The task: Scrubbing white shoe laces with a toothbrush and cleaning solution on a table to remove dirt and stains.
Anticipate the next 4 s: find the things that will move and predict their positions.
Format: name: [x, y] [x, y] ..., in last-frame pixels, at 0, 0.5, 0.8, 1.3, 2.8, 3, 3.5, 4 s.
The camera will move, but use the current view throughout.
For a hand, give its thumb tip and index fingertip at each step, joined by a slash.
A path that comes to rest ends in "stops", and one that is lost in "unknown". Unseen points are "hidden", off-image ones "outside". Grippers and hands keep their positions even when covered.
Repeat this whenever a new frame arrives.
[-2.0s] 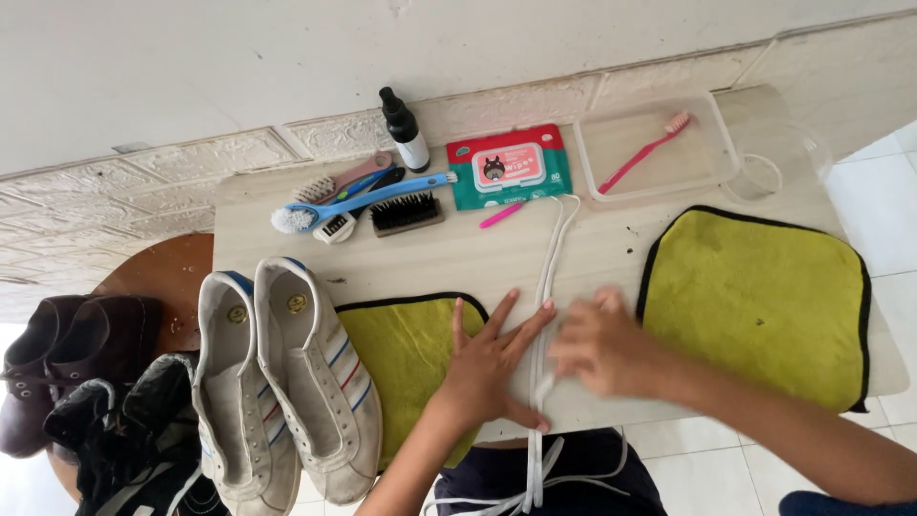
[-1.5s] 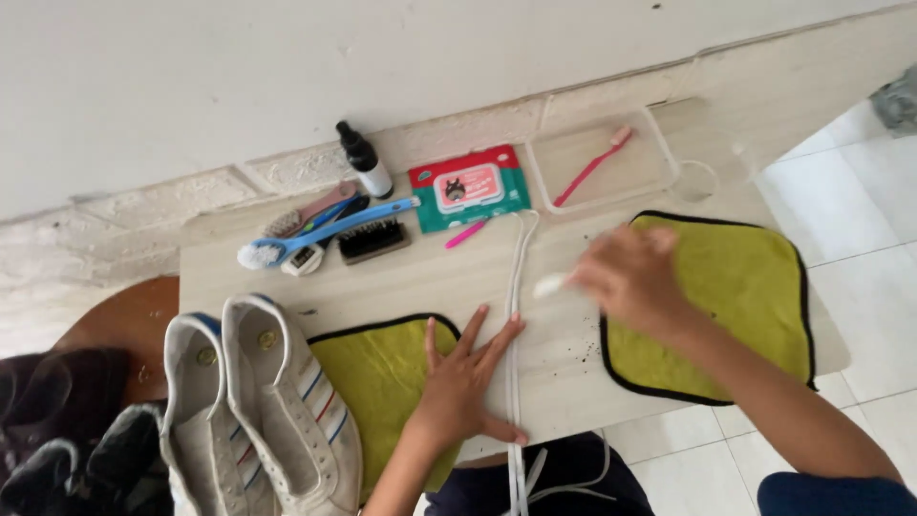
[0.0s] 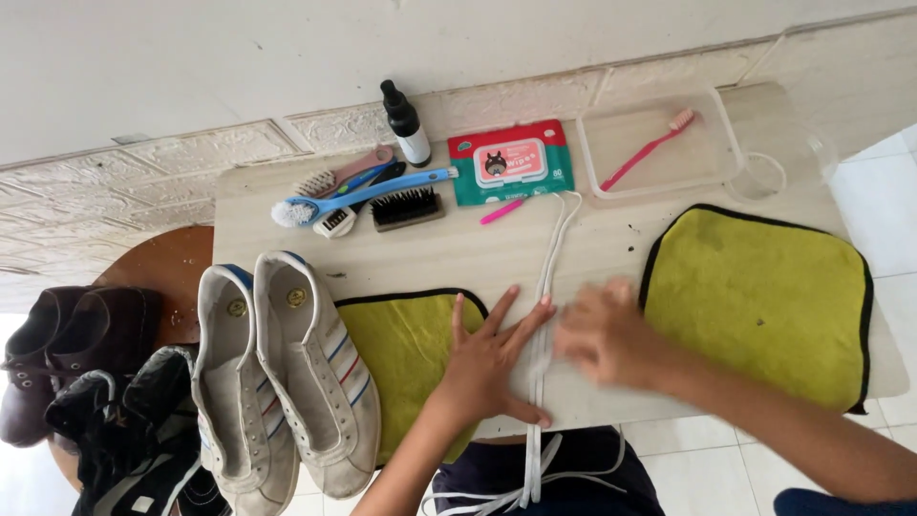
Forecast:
white toothbrush: [549, 358] [562, 322] [555, 320] [551, 343] [559, 318] [577, 288] [558, 327] [565, 272]
left hand: [550, 432]/[549, 302] [547, 432]/[550, 305] [548, 433]/[551, 305] [548, 433]/[551, 303] [551, 440]/[549, 306] [554, 440]/[499, 289] [533, 374]/[465, 276] [541, 375]/[491, 282]
right hand: [569, 345]/[576, 346] [578, 329]/[576, 334] [574, 321]/[579, 327] [572, 341]/[573, 346] [567, 309]/[584, 313] [588, 294]/[596, 296] [572, 323]/[583, 323] [585, 269]/[593, 270]

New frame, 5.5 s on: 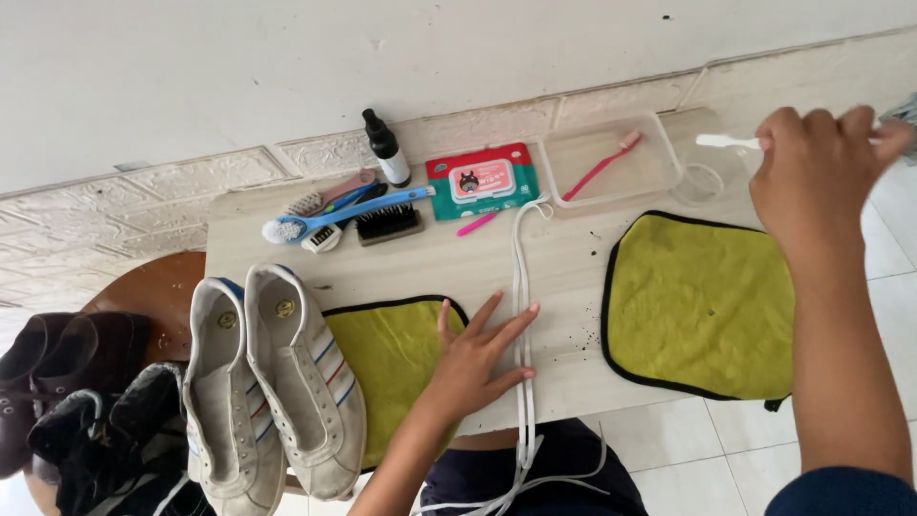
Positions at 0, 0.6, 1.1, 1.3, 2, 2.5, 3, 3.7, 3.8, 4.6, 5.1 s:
white toothbrush: [745, 143] [529, 327] [527, 374] [532, 324] [524, 373] [522, 374] [528, 321] [528, 334] [536, 317] [534, 326] [534, 368]
left hand: [537, 376]/[534, 309] [539, 406]/[519, 290] [533, 407]/[524, 297] stops
right hand: [781, 161]/[757, 150] [537, 318]/[551, 314] [535, 353]/[548, 350] [533, 324]/[552, 325] [531, 354]/[544, 348] [541, 347]/[539, 347] [531, 324]/[548, 324] [536, 320]/[557, 316] [544, 317]/[561, 315] [547, 325]/[550, 330] [540, 345]/[556, 345]

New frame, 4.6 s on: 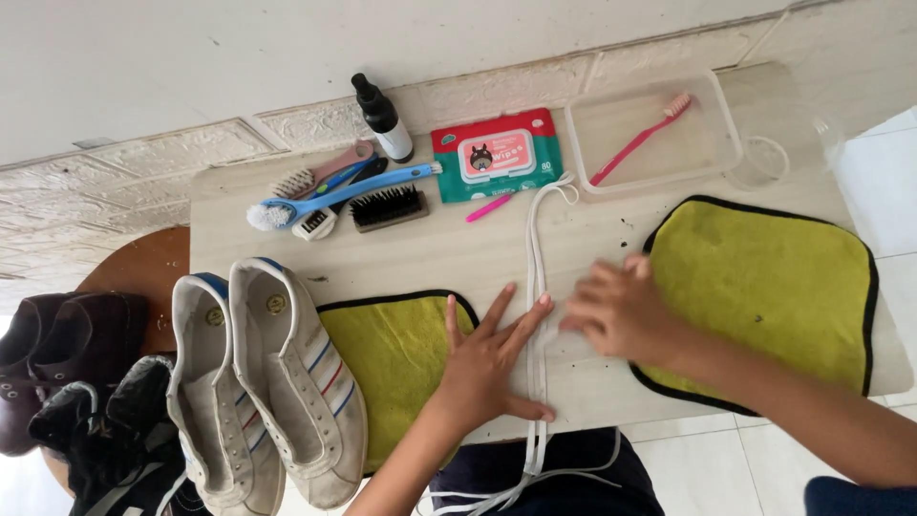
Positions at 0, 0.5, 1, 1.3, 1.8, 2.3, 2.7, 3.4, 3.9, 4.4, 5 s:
white toothbrush: [553, 331] [551, 379] [545, 367] [548, 371] [553, 321] [546, 349] [549, 348] [589, 294] [563, 321] [559, 337] [556, 289]
white shoelaces: [537, 354] [538, 354] [537, 354] [539, 354] [539, 354] [537, 356] [540, 356] [545, 370] [541, 370] [543, 378] [543, 358]
left hand: [551, 424]/[545, 301] [552, 423]/[547, 302] [554, 426]/[548, 302] [553, 427]/[547, 302] [553, 428]/[548, 303] [551, 427]/[548, 302] [554, 428]/[550, 301] [561, 441]/[531, 300] [569, 442]/[533, 384] [556, 444]/[551, 418] [556, 417]/[543, 390]
right hand: [568, 330]/[572, 336] [559, 353]/[577, 354] [560, 341]/[573, 339] [560, 343]/[571, 340] [571, 318]/[572, 319] [558, 342]/[571, 341] [558, 341]/[577, 334] [594, 296]/[610, 293] [581, 315]/[590, 321] [575, 327]/[585, 336] [581, 280]/[586, 290]

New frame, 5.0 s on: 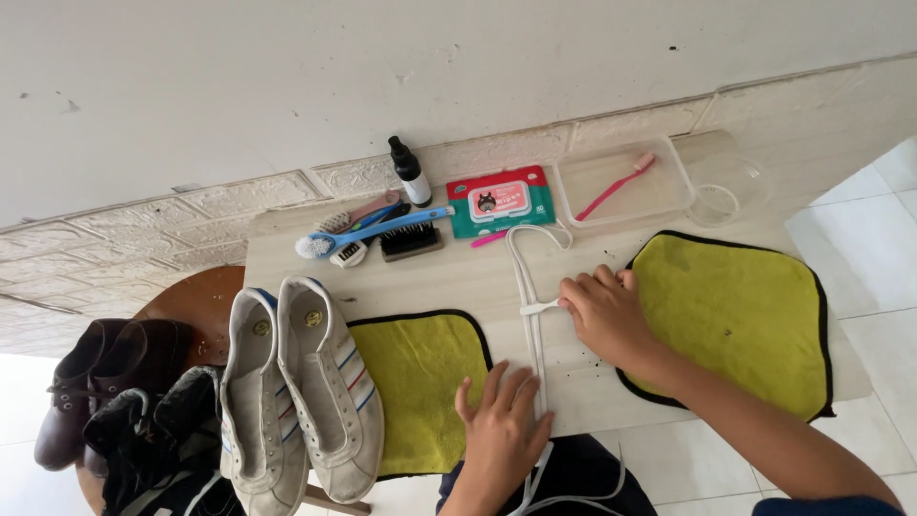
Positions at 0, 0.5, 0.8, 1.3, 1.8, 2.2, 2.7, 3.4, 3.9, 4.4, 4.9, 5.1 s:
white toothbrush: [549, 305] [758, 173] [728, 199] [721, 206] [575, 314] [531, 321] [530, 366] [528, 330] [530, 326] [680, 221] [724, 191] [707, 187]
white shoelaces: [537, 358] [537, 354] [537, 352] [526, 353] [516, 350] [517, 348] [518, 347] [519, 350] [519, 351] [534, 355] stops
left hand: [549, 410]/[538, 386] [535, 361]/[541, 343] [540, 362]/[538, 335] [547, 385]/[537, 310] [530, 394]/[530, 302] [537, 394]/[523, 294] [536, 407]/[523, 298] [536, 410]/[525, 298] [535, 411]/[525, 299] [545, 411]/[536, 300] [546, 379]/[550, 308] [544, 381]/[544, 308]
right hand: [569, 297]/[574, 305] [789, 206]/[774, 193] [784, 212]/[752, 202] [773, 213]/[737, 203] [587, 302]/[592, 300] [538, 312]/[551, 308] [548, 340]/[547, 345] [544, 332]/[540, 333] [535, 316]/[555, 319] [721, 247]/[697, 240] [766, 194]/[741, 189] [733, 183]/[738, 190]

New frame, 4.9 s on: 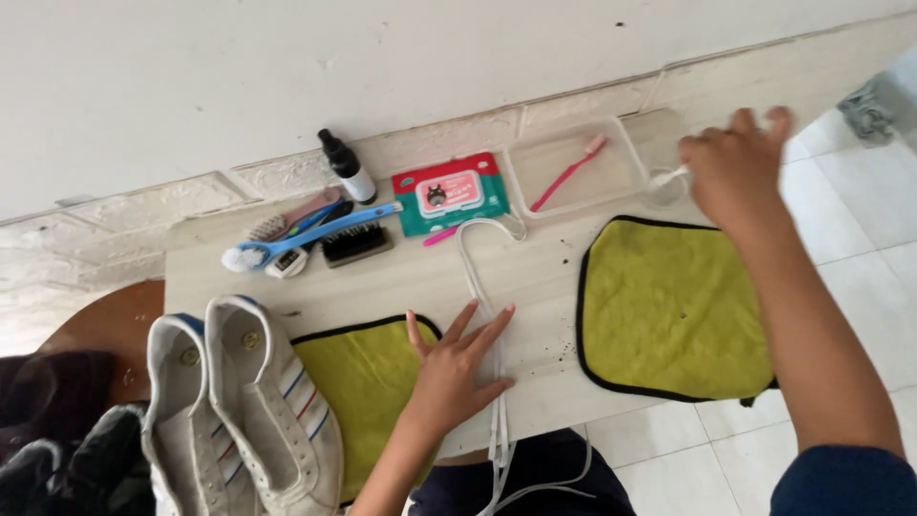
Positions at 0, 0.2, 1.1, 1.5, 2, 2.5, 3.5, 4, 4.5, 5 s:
white toothbrush: [676, 173] [662, 173] [503, 346] [502, 348] [500, 329] [497, 349] [502, 353] [501, 343] [505, 321] [497, 347]
left hand: [511, 383]/[511, 311] [509, 386]/[504, 311] [506, 415]/[491, 302] stops
right hand: [717, 176]/[692, 171] [687, 168]/[692, 175] [513, 337]/[522, 341] [506, 335]/[525, 331] [510, 327]/[519, 326] [505, 337]/[517, 342] [519, 328]/[520, 337] [510, 334]/[523, 326] [511, 323]/[517, 321] [512, 338]/[515, 342]

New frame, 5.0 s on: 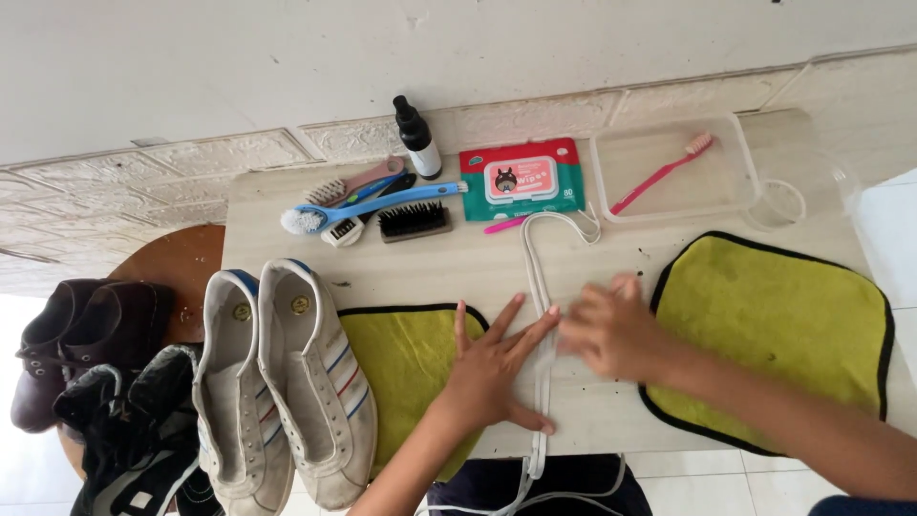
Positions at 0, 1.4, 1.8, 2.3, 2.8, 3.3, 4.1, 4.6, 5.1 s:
white toothbrush: [550, 355] [550, 378] [559, 334] [550, 366] [572, 335] [562, 310] [568, 294] [625, 272] [783, 206]
white shoelaces: [543, 363] [546, 365] [548, 368] [547, 374] [551, 387] [550, 377] [551, 365] [550, 368] [550, 358]
left hand: [552, 437]/[553, 312] [552, 441]/[557, 314] [555, 441]/[557, 310] [558, 448]/[560, 314] [563, 443]/[525, 300] [560, 434]/[521, 301] [559, 399]/[560, 314] [555, 397]/[577, 342] [565, 396]/[564, 323]
right hand: [567, 349]/[570, 354] [561, 366]/[577, 365] [565, 335]/[584, 335] [560, 359]/[578, 357] [583, 328]/[596, 329] [574, 307]/[588, 306] [584, 293]/[599, 293] [649, 273]/[666, 274] [846, 205]/[815, 198]

